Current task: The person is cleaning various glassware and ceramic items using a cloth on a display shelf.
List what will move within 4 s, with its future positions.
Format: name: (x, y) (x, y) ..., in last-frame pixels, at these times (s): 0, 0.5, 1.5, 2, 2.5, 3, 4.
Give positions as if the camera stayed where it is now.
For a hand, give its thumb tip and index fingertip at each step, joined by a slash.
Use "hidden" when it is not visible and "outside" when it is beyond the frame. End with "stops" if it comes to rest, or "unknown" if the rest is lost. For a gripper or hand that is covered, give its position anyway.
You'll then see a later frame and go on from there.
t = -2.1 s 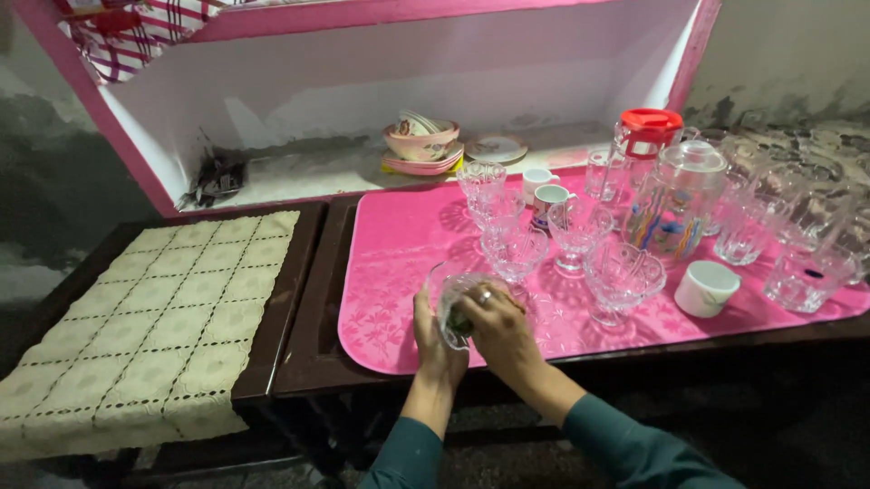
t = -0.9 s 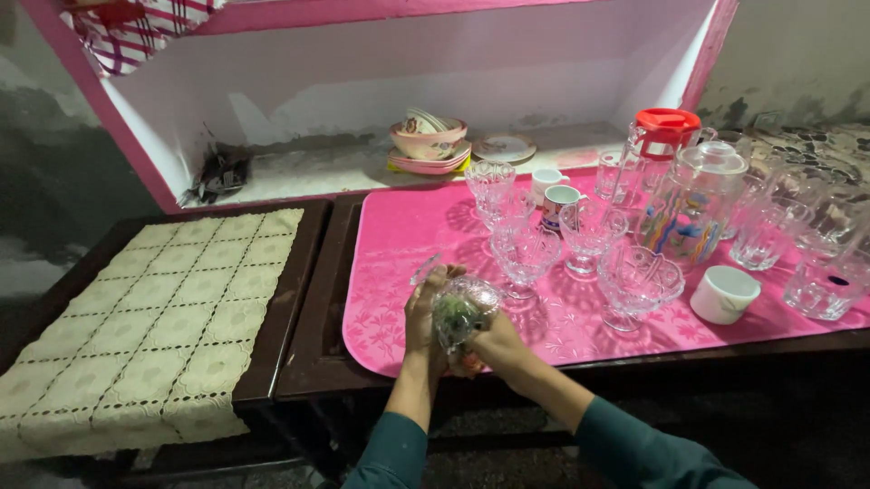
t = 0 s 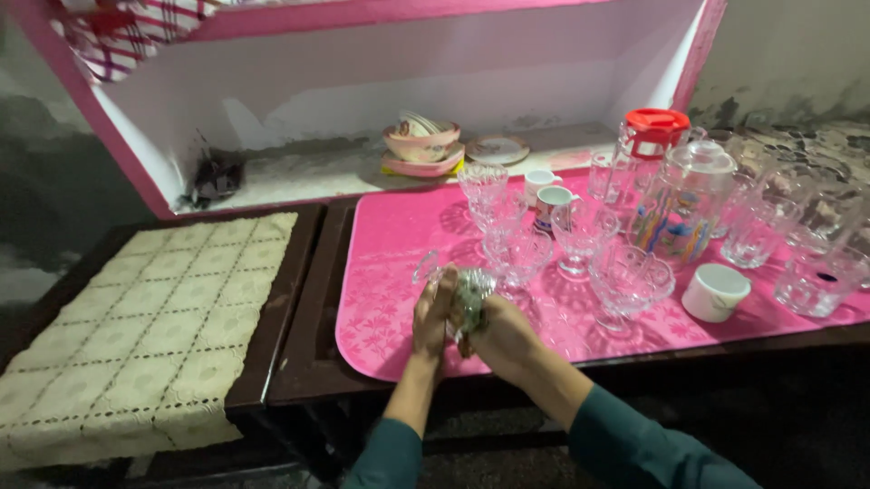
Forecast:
clear footed cut-glass dessert bowl: (462, 295) (455, 288) (459, 300) (441, 289) (464, 302) (447, 291) (448, 288)
green and orange cloth: (470, 307) (455, 318) (474, 267) (468, 297) (486, 282) (459, 295) (458, 297)
left hand: (449, 275)/(460, 290) (460, 277)/(468, 285) (468, 289)/(445, 272) (440, 280)/(440, 271) (461, 284)/(462, 267) (439, 283)/(452, 274) (443, 282)/(455, 274)
right hand: (471, 298)/(456, 304) (453, 316)/(455, 316) (482, 278)/(466, 279) (484, 287)/(467, 291) (494, 275)/(473, 276) (452, 302)/(453, 267) (467, 302)/(461, 270)

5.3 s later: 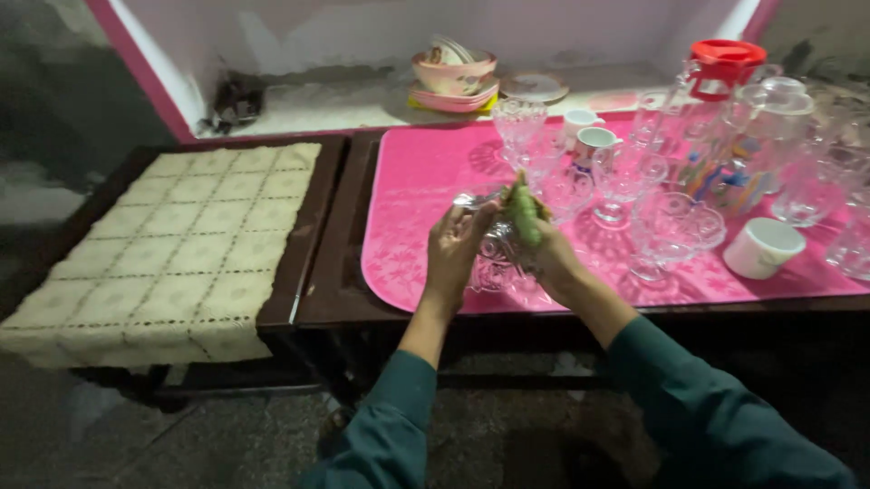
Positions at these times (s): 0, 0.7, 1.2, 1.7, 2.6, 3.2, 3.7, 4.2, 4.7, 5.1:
clear footed cut-glass dessert bowl: (489, 247) (473, 244) (507, 248) (499, 255) (503, 244) (519, 276) (500, 258) (504, 243) (519, 244) (564, 237)
green and orange cloth: (523, 215) (488, 227) (520, 227) (510, 220) (519, 216) (507, 238) (502, 207) (526, 233) (537, 223) (573, 296)
left hand: (490, 211)/(493, 205) (467, 222)/(469, 222) (487, 216)/(485, 226) (492, 216)/(495, 221) (481, 204)/(495, 219) (490, 202)/(508, 220) (482, 229)/(485, 233) (487, 244)/(459, 198) (496, 251)/(470, 186) (541, 285)/(530, 181)
right hand: (524, 214)/(502, 211) (507, 231)/(504, 212) (526, 218)/(507, 226) (519, 223)/(513, 233) (528, 218)/(510, 204) (504, 236)/(491, 214) (509, 205)/(512, 185) (524, 198)/(510, 220) (546, 218)/(544, 204) (566, 278)/(550, 252)

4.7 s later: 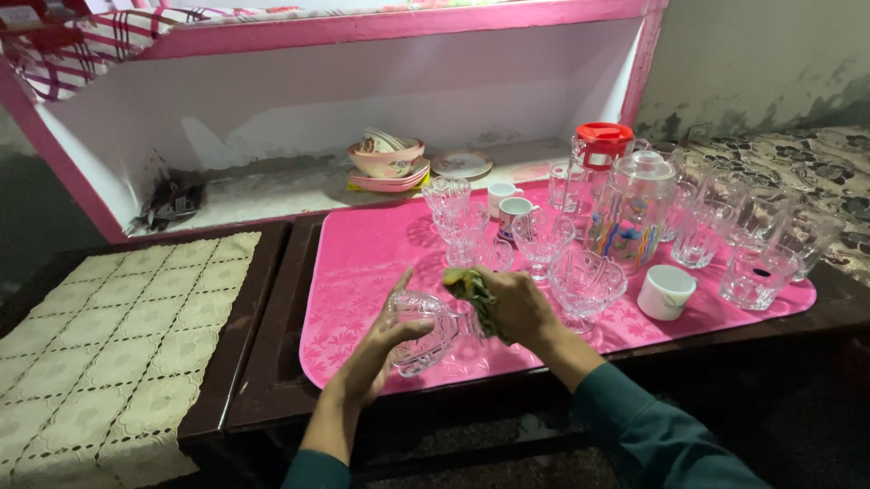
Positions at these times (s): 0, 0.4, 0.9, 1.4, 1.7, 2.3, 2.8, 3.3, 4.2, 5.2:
clear footed cut-glass dessert bowl: (424, 333) (464, 321) (518, 318) (499, 320) (501, 318) (500, 318) (494, 305) stops
green and orange cloth: (472, 293) (509, 362) (534, 372) (526, 370) (529, 369) (531, 384) (439, 422) (378, 391) (383, 279) (349, 253)
left hand: (429, 328)/(403, 268) (477, 355)/(451, 261) (528, 358)/(482, 262) (495, 363)/(459, 292) (486, 361)/(480, 332) (478, 361)/(468, 329) (409, 340)/(411, 322) (345, 309)/(345, 290) (335, 278)/(334, 262) (339, 242)/(343, 224)
right hand: (479, 288)/(476, 275) (501, 345)/(483, 321) (518, 353)/(516, 345) (530, 348)/(524, 343) (528, 351)/(523, 339) (526, 368)/(517, 353) (434, 402)/(420, 393) (376, 372)/(363, 361) (391, 267)/(383, 263) (339, 247)/(332, 243)

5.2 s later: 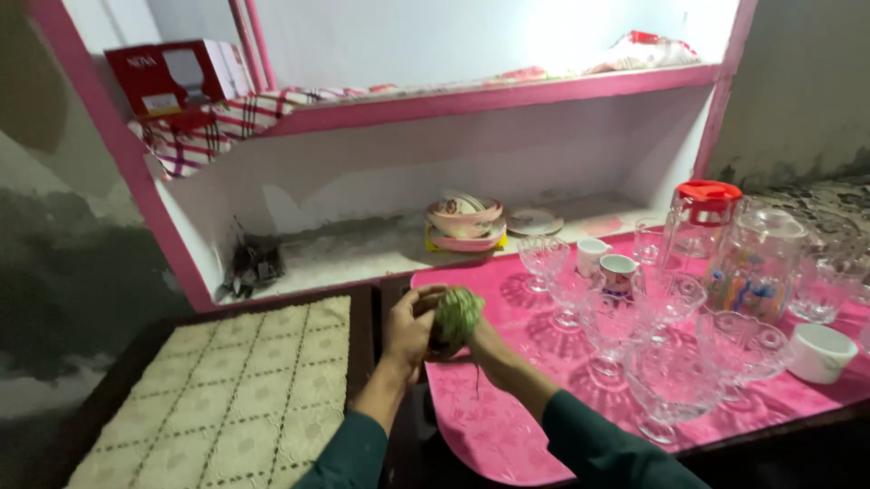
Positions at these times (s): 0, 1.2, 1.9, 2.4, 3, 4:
green and orange cloth: (454, 319) (458, 310) (480, 243) hidden hidden (475, 224)
second cream floral bowl: (465, 211) (465, 211) (465, 211) (465, 211) (465, 211) (452, 196)
left hand: (443, 307)/(445, 288) (449, 328)/(453, 295) (435, 275)/(431, 252) (455, 222)/(455, 203) (460, 230)/(455, 205) (443, 220)/(445, 195)
right hand: (448, 313)/(437, 309) (468, 308)/(460, 289) (477, 247)/(475, 231) (477, 244)/(477, 232) (473, 247)/(470, 232) (468, 220)/(474, 205)

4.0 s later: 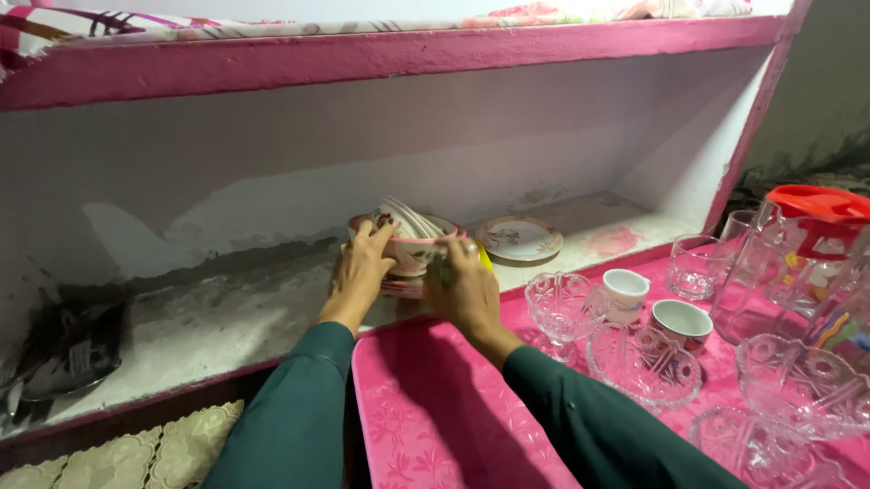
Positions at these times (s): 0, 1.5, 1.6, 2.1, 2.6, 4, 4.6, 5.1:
green and orange cloth: (443, 272) (414, 243) (410, 236) (425, 212) (449, 231) (431, 227) (423, 262) (472, 456)
cream floral bowl with pink rim: (412, 251) (394, 226) (392, 220) (401, 222) (420, 232) (401, 215) (431, 305) (462, 424)
second cream floral bowl: (405, 230) hidden hidden hidden hidden hidden hidden (415, 256)
left hand: (393, 261)/(394, 225) (380, 262)/(346, 212) (379, 267)/(349, 213) (381, 252)/(347, 208) (398, 258)/(365, 206) (375, 256)/(368, 206) (365, 283)/(354, 268) (386, 445)/(372, 417)
right hand: (432, 266)/(441, 243) (408, 225)/(424, 216) (409, 217)/(426, 208) (428, 190)/(419, 199) (454, 213)/(445, 216) (431, 212)/(431, 203) (434, 222)/(416, 239) (513, 449)/(487, 429)

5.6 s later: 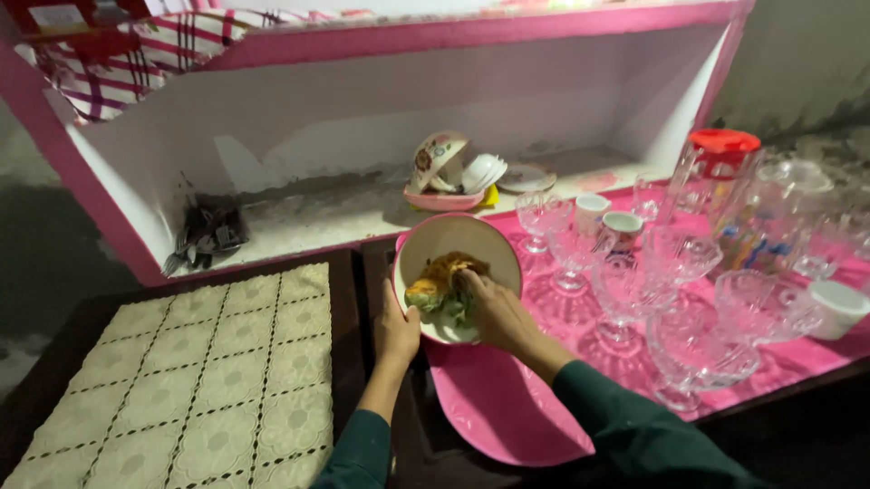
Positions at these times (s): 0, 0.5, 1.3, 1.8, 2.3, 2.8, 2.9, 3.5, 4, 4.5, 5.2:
green and orange cloth: (446, 287) (450, 289) (447, 301) (478, 293) (436, 317) (468, 303) (455, 319) (485, 289) (428, 313) (448, 303) (464, 311)
cream floral bowl with pink rim: (457, 278) (464, 285) (475, 287) (472, 292) (465, 281) (474, 283) (480, 287) (474, 290) (465, 287) (465, 286) (451, 293)
left hand: (412, 308)/(383, 278) (417, 312)/(394, 279) (424, 308)/(407, 267) (421, 313)/(404, 270) (418, 309)/(393, 268) (419, 307)/(405, 259) (425, 312)/(411, 264) (433, 313)/(406, 266) (421, 310)/(397, 270) (432, 307)/(402, 270) (398, 314)/(381, 291)
right hand: (475, 308)/(465, 270) (482, 295)/(468, 279) (469, 301)/(452, 286) (493, 323)/(484, 301) (453, 346)/(443, 340) (467, 316)/(473, 320) (448, 319)/(462, 322) (499, 307)/(489, 287) (422, 319)/(429, 302) (458, 319)/(466, 313) (474, 321)/(477, 314)

